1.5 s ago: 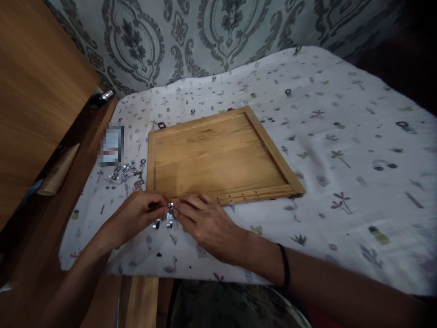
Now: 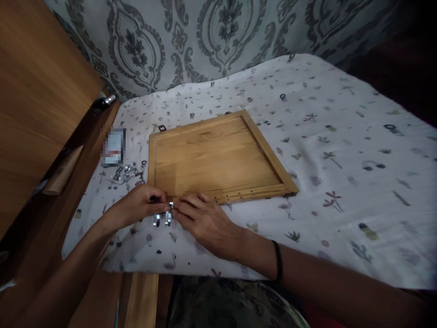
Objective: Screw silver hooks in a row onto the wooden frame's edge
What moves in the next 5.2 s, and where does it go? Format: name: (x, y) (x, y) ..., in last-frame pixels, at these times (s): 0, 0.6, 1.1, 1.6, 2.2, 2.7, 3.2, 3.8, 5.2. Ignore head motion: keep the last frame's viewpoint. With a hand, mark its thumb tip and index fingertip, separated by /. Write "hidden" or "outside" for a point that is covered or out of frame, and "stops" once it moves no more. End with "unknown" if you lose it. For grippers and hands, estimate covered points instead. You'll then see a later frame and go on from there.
yellow-handled screwdriver: hidden hidden (138, 207) (143, 207) (150, 202) (149, 203) (140, 203) (139, 198) (148, 195)

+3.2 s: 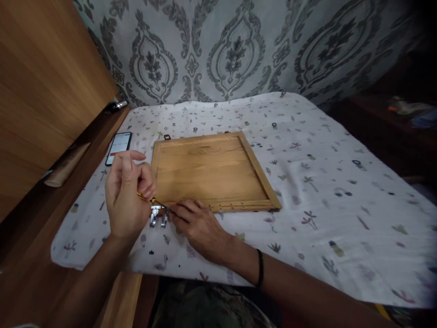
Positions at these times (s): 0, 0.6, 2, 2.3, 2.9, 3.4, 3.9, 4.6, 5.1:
yellow-handled screwdriver: (150, 199) (149, 195) (154, 195) (153, 196) (160, 197) (163, 196) (159, 197) (159, 205) (156, 203)
left hand: (135, 151)/(145, 164) (141, 152)/(148, 166) (158, 186)/(153, 187) (157, 185)/(146, 189) (163, 172)/(167, 174) (164, 155)/(163, 161) (149, 148)/(158, 164) (140, 149)/(155, 169) (152, 151)/(160, 172)

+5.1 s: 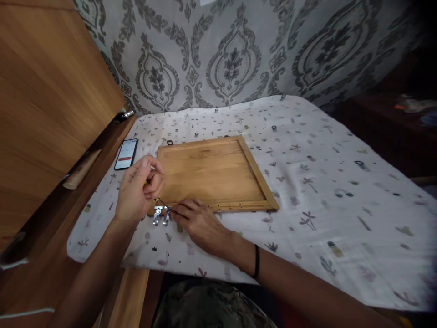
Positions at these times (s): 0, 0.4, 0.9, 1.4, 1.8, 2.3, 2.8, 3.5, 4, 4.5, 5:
left hand: (152, 156)/(160, 174) (165, 155)/(168, 173) (163, 156)/(167, 175) (161, 156)/(167, 174) (162, 154)/(167, 173) (150, 155)/(155, 165) (151, 157)/(157, 169) (155, 159)/(156, 166) (156, 159)/(154, 166) (158, 165)/(156, 167) (160, 165)/(158, 167)
right hand: (176, 220)/(170, 216) (178, 219)/(169, 216) (163, 227)/(167, 205) (160, 226)/(167, 209) (162, 226)/(167, 209) (160, 226)/(167, 211) stops

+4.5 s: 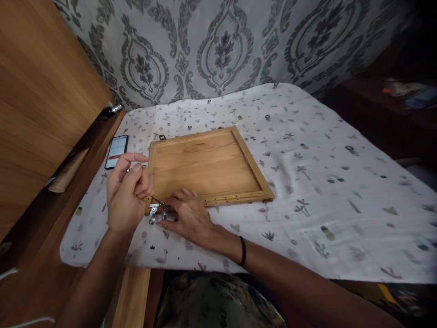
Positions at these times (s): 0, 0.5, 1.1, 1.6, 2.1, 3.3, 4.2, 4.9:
left hand: (148, 162)/(146, 164) (151, 162)/(148, 164) (141, 159)/(146, 165) (154, 156)/(155, 159) (144, 157)/(144, 160) (149, 168)/(148, 172) (141, 164)/(134, 166) (138, 159)/(138, 166)

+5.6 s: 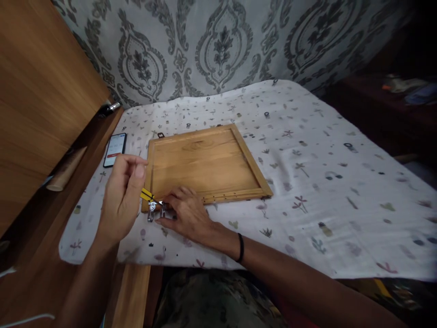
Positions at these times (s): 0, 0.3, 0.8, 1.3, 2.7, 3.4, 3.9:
left hand: (144, 163)/(148, 166) (151, 175)/(144, 185) (136, 173)/(146, 177) (154, 160)/(159, 164) (156, 161)/(163, 170) (150, 158)/(158, 170) (146, 155)/(155, 169)

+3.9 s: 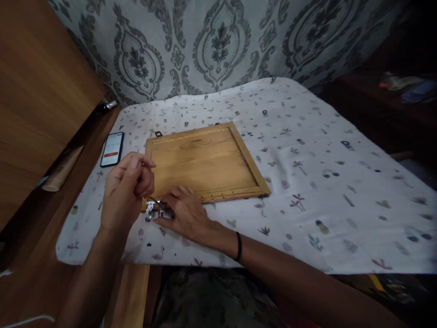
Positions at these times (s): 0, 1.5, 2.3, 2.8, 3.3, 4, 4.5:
yellow-handled screwdriver: (147, 196) (127, 203) (129, 202) (125, 206) (128, 205) (136, 206) (139, 200)
left hand: (142, 154)/(151, 168) (130, 160)/(145, 178) (114, 163)/(131, 178) (110, 171)/(130, 186) (109, 170)/(128, 186) (123, 173)/(139, 183) (123, 161)/(137, 170)

